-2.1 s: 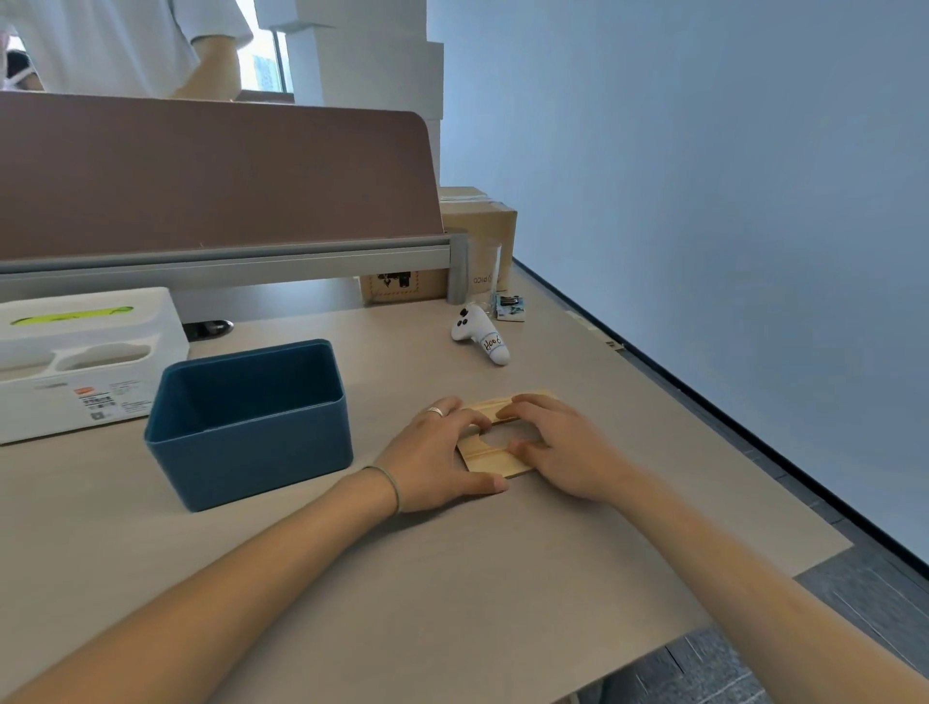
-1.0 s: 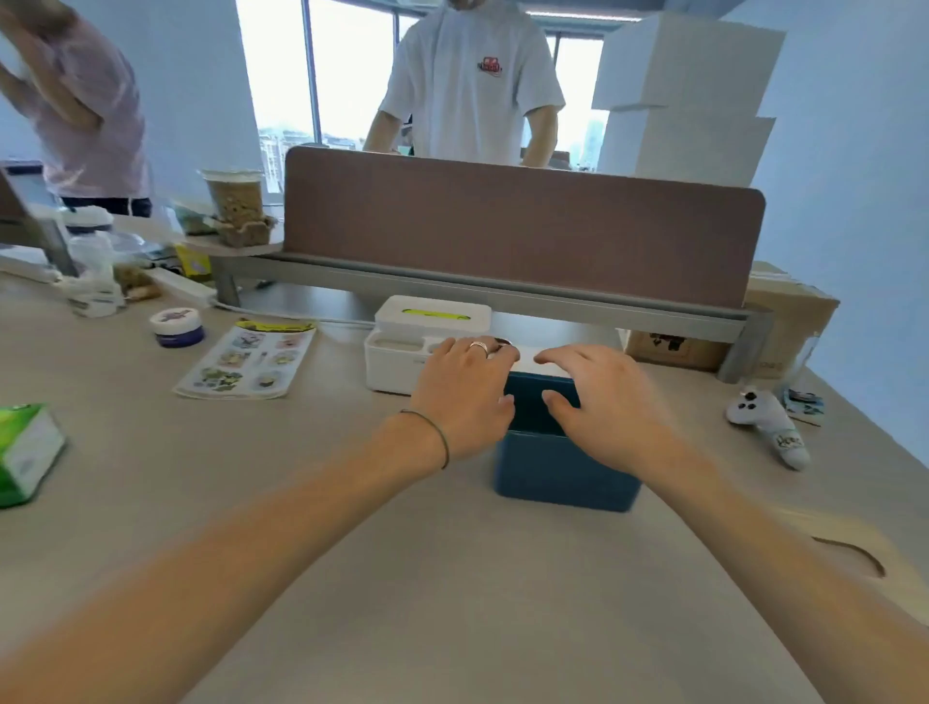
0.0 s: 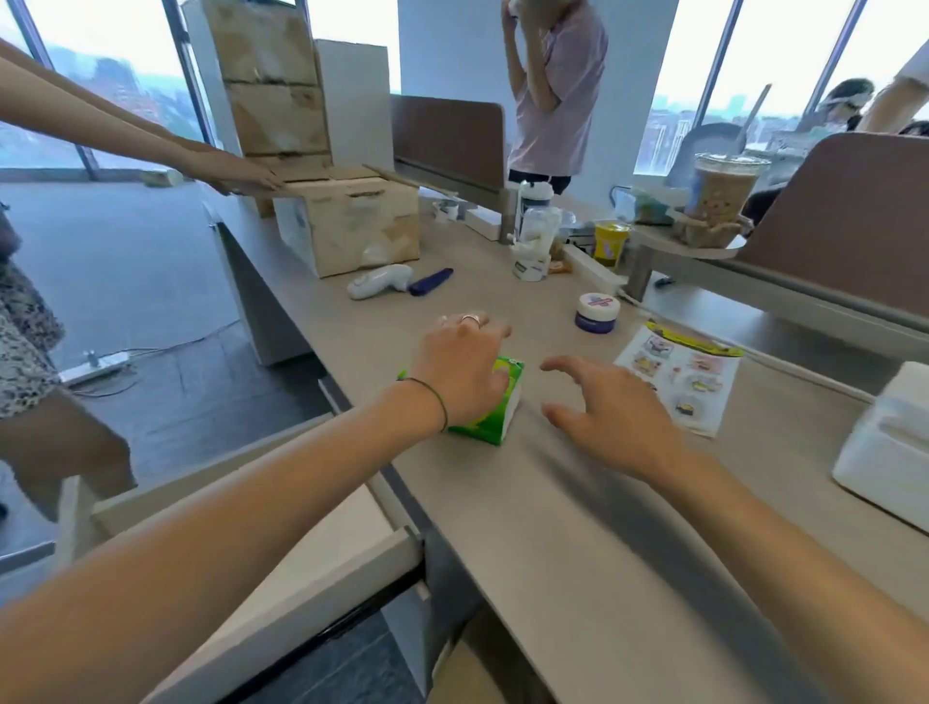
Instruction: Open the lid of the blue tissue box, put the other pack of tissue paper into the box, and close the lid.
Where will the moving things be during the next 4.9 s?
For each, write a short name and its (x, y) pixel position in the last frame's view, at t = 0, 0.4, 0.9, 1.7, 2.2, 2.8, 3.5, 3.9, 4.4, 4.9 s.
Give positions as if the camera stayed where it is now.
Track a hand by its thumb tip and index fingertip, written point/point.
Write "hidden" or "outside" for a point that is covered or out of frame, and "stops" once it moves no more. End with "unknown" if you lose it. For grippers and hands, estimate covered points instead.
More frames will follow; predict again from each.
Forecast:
green tissue pack: (482, 404) (461, 390) (477, 381) (775, 418) outside outside outside outside outside outside
left hand: (509, 361)/(510, 326) (432, 349)/(429, 342) (449, 343)/(451, 327) (744, 366)/(747, 338) outside outside outside outside unknown
right hand: (541, 405)/(539, 363) (469, 416)/(483, 349) (486, 415)/(495, 342) (823, 482)/(825, 360) outside outside outside outside unknown

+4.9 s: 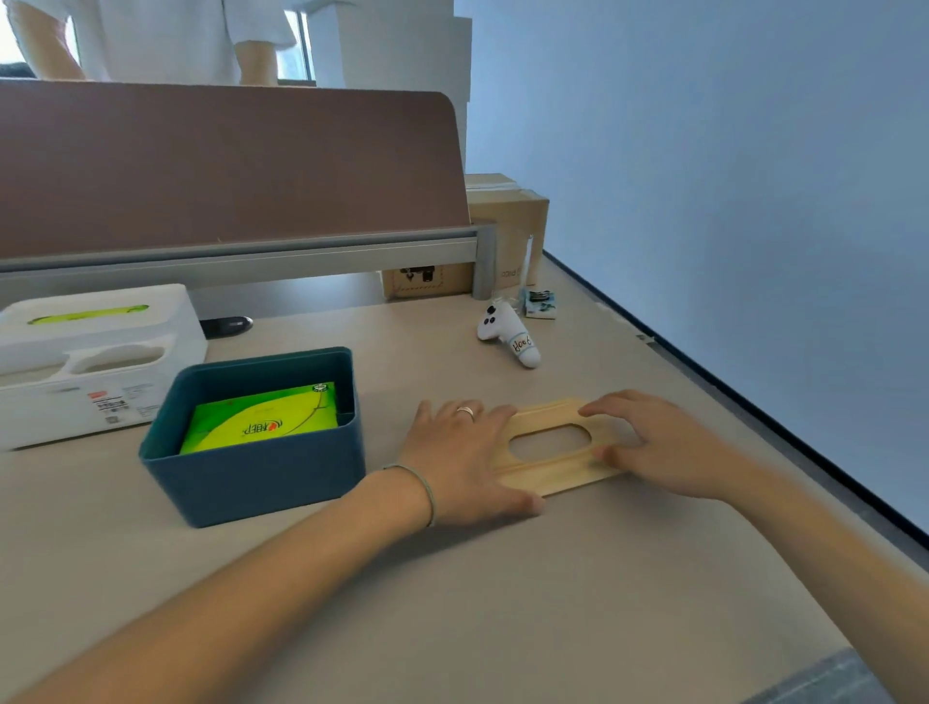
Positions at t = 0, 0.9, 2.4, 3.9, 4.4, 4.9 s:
wooden lid with oval slot: (550, 444) (510, 387) (269, 393) (276, 376) stops
green tissue pack: (263, 420) (263, 420) (263, 420) (263, 420) (248, 382) (247, 383)
left hand: (545, 503)/(516, 410) (485, 438)/(473, 344) (193, 450)/(215, 341) (219, 429)/(196, 350) (214, 422)/(192, 345) (193, 393)/(190, 343)
right hand: (592, 451)/(577, 411) (544, 448)/(534, 331) (285, 438)/(273, 336) (283, 404)/(320, 319) (309, 396)/(323, 328) (319, 372)/(331, 327)

